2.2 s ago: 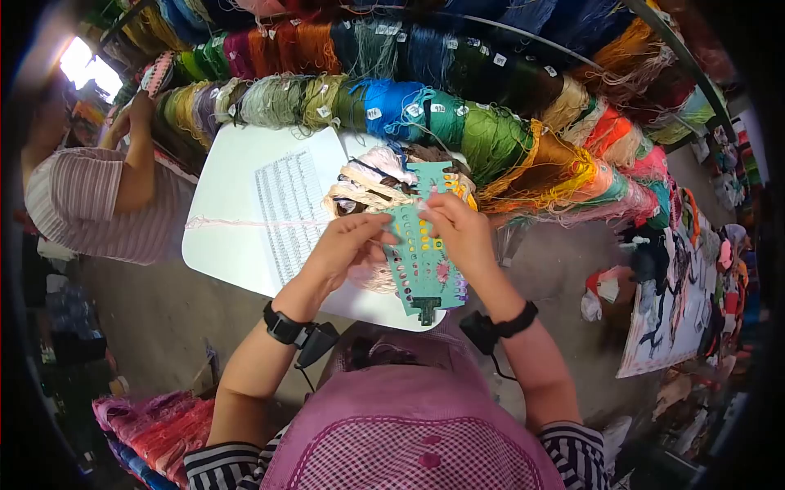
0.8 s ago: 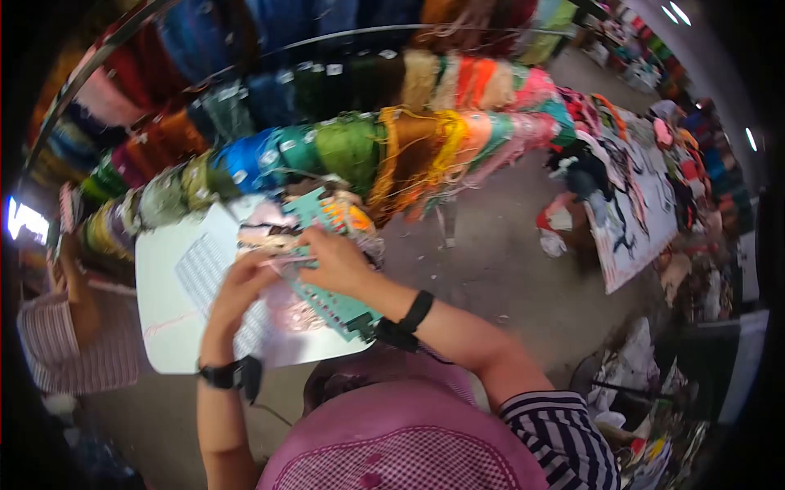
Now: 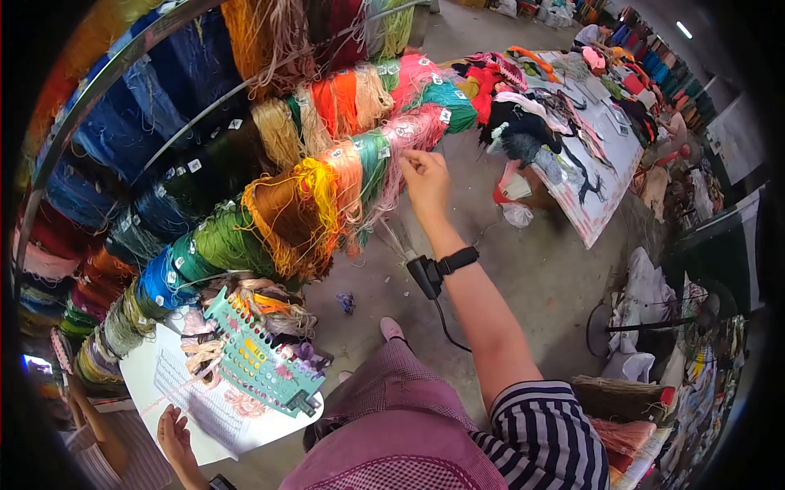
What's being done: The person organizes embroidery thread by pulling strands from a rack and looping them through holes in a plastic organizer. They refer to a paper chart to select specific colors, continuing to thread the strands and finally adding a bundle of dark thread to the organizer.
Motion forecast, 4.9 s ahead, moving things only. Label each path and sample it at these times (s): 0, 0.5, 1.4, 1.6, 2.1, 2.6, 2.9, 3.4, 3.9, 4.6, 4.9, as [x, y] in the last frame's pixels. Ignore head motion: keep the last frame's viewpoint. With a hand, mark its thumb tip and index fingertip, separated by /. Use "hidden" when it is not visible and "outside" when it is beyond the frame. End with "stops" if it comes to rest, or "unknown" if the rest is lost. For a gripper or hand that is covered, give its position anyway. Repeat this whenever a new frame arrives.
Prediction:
teal plastic thread organizer cards with clip: [260, 359] [260, 359] [260, 359] [260, 359] [260, 359] [260, 359] [261, 354] [276, 355] [281, 350] [282, 353] [281, 339]
pale pink thread strand: [402, 156] [403, 159] [403, 154] [401, 156] [503, 267] [537, 310] [253, 336] [235, 347] [230, 347] [231, 350] [205, 358]
left hand: [165, 414]/[168, 407] [171, 411]/[174, 404] [172, 414]/[176, 407] [172, 414]/[176, 407] [159, 401]/[165, 394] [160, 395]/[166, 387] [209, 377]/[216, 362] [220, 357]/[231, 353] [225, 351]/[233, 356] [224, 360]/[231, 356] [170, 380]/[181, 382]
right hand: [403, 160]/[408, 155] [403, 167]/[407, 158] [407, 164]/[405, 164] [407, 165]/[401, 165] [515, 271]/[517, 277] [540, 296]/[540, 301] [256, 340]/[255, 331] [237, 348]/[234, 346] [236, 352]/[231, 343] [236, 353]/[229, 337] [244, 353]/[238, 337]

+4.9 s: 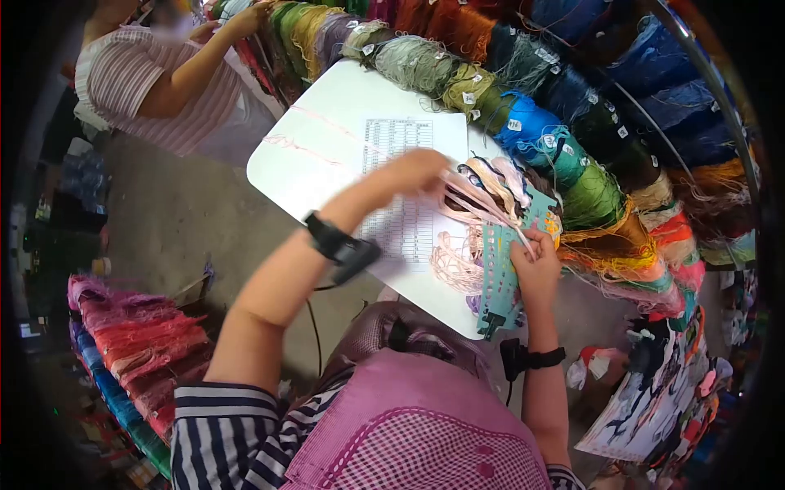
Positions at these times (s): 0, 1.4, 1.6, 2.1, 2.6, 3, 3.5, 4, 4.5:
pale pink thread strand: [481, 200] [364, 136] stops
bright blue thread strand: hidden hidden hidden hidden [533, 136] [548, 160] [548, 183] [540, 197] [565, 380]
left hand: [449, 166]/[445, 178] [525, 127]/[527, 123] [536, 133]/[527, 129] [519, 147]/[512, 146] [508, 174]/[508, 172] [533, 138]/[537, 128] [528, 183]/[533, 180] [520, 191]/[552, 181] [524, 129]/[555, 130]
right hand: [514, 247]/[525, 235] [551, 151]/[552, 139] [549, 163]/[548, 151] [544, 166]/[545, 167] [525, 136]/[542, 137] [545, 183]/[537, 190] [550, 208]/[540, 210] [524, 205]/[522, 195] [565, 403]/[558, 405]

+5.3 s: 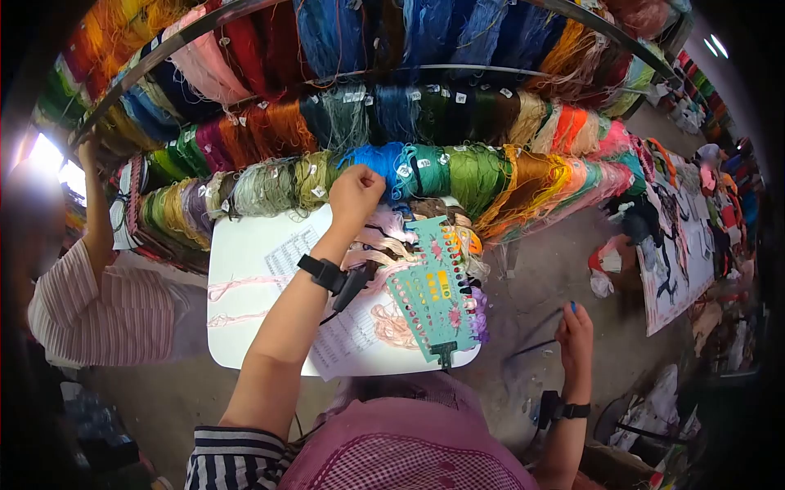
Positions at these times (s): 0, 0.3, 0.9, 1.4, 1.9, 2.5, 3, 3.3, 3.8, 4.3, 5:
bright blue thread strand: [573, 309] [511, 253] [426, 199] [430, 215] [429, 210] [574, 372] [403, 425] [363, 407] [352, 385] [352, 386] [366, 385]
left hand: [378, 181]/[373, 184] [376, 183]/[374, 186] [419, 243]/[413, 244] [383, 192]/[376, 196] [411, 256]/[409, 255] [282, 330]/[289, 327] [364, 407]/[426, 403] [351, 399]/[371, 391] [330, 375]/[351, 373] [342, 390]/[356, 378] [333, 383]/[362, 372]
right hand: [568, 306]/[567, 311] [508, 259]/[504, 263] [414, 199]/[411, 210] [424, 220]/[417, 226] [418, 214]/[411, 220] [611, 385]/[608, 393] [406, 439]/[394, 434] [383, 413]/[379, 407] [368, 397]/[365, 387] [366, 399]/[361, 390] [362, 400]/[356, 390]

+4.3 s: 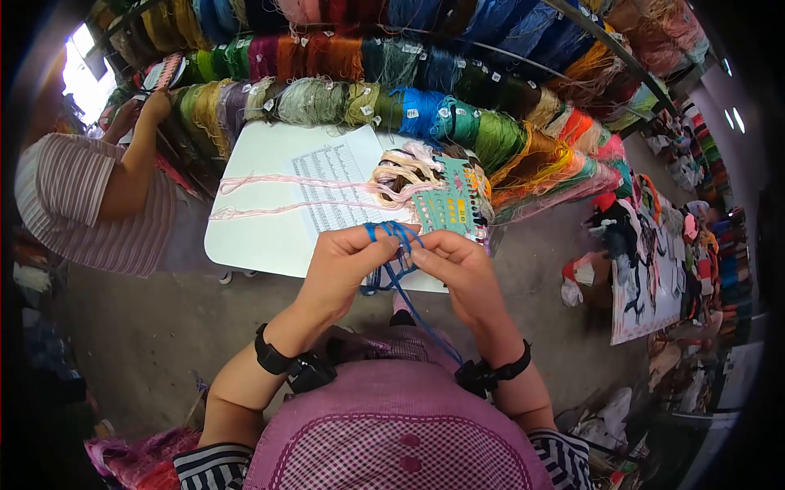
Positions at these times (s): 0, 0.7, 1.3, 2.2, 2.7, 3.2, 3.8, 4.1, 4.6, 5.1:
bright blue thread strand: [402, 243] [414, 239] [412, 237] [431, 258] [588, 253] [539, 205] [425, 221] [438, 221] [425, 223] [408, 228]
bright blue thread strand: hidden hidden [371, 262] [342, 270] [179, 299] [230, 275] [352, 223] [358, 220] [348, 217] [380, 191]
left hand: [393, 244]/[406, 237] [389, 231]/[412, 232] [380, 233]/[399, 238] [300, 215]/[292, 233] [132, 298]/[135, 304] [233, 228]/[239, 238] [416, 197]/[421, 201] [424, 193]/[424, 197] [404, 201]/[406, 200] [414, 205]/[414, 209]
right hand: [416, 254]/[409, 249] [411, 257]/[403, 251] [409, 250]/[400, 243] [487, 233]/[493, 248] [653, 243]/[654, 251] [577, 180]/[576, 180] [429, 197]/[433, 194] [437, 203]/[440, 192] [431, 205]/[436, 191] [426, 213]/[434, 186]

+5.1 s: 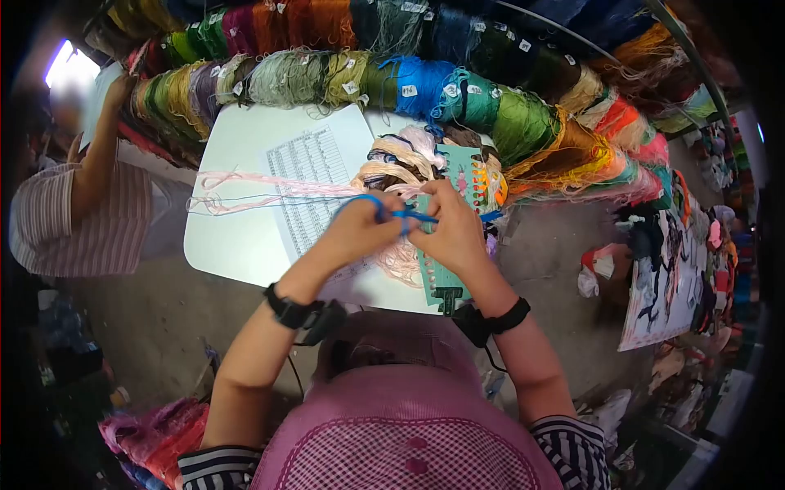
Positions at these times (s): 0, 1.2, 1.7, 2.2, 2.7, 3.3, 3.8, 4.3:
bright blue thread strand: [411, 216] [268, 219] stops
bright blue thread strand: [358, 200] [303, 268] [313, 292] [310, 290] [317, 294] [505, 308] [604, 304] [449, 204]
left hand: [400, 219]/[402, 222] [255, 260]/[319, 267] [256, 315]/[311, 307] [264, 309]/[307, 303] [253, 302]/[307, 312] [139, 258]/[145, 252] [180, 224]/[195, 235] [425, 199]/[430, 210]
right hand: [417, 227]/[430, 193] [300, 313]/[291, 300] [320, 333]/[312, 317] [309, 338]/[305, 321] [298, 342]/[295, 330] [595, 303]/[597, 309] [654, 265]/[652, 264] [448, 204]/[454, 201]

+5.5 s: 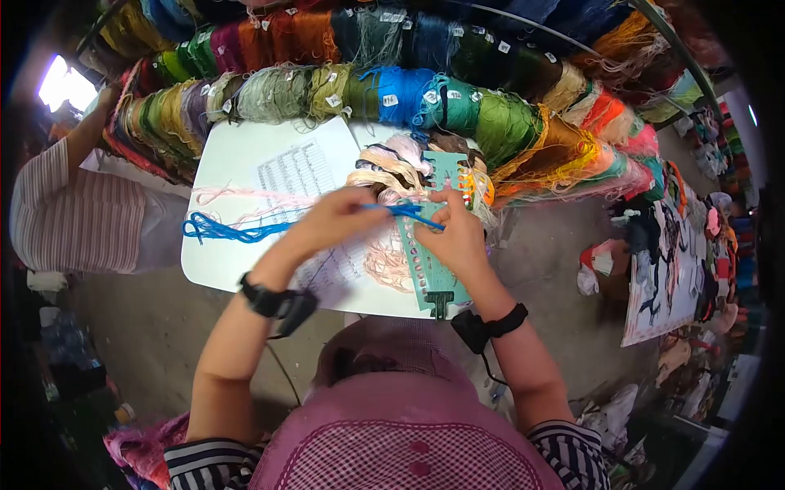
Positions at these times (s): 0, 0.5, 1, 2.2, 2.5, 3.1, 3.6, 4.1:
bright blue thread strand: [405, 212] [262, 179] stops
bright blue thread strand: hidden hidden hidden [448, 144] [454, 145] [460, 150] [418, 172] [429, 172]
left hand: [383, 218]/[378, 219] [168, 192]/[194, 188] [331, 184]/[396, 191] [410, 147]/[411, 145] [413, 97]/[405, 89] [400, 115]/[396, 116] [413, 189]/[418, 169] [421, 172]/[431, 172]
right hand: [419, 229]/[437, 200] [415, 227]/[437, 197] [356, 235]/[365, 223] [465, 170]/[454, 167] [471, 172]/[457, 166] [478, 177]/[459, 169] [427, 185]/[414, 184] [436, 187]/[425, 183]

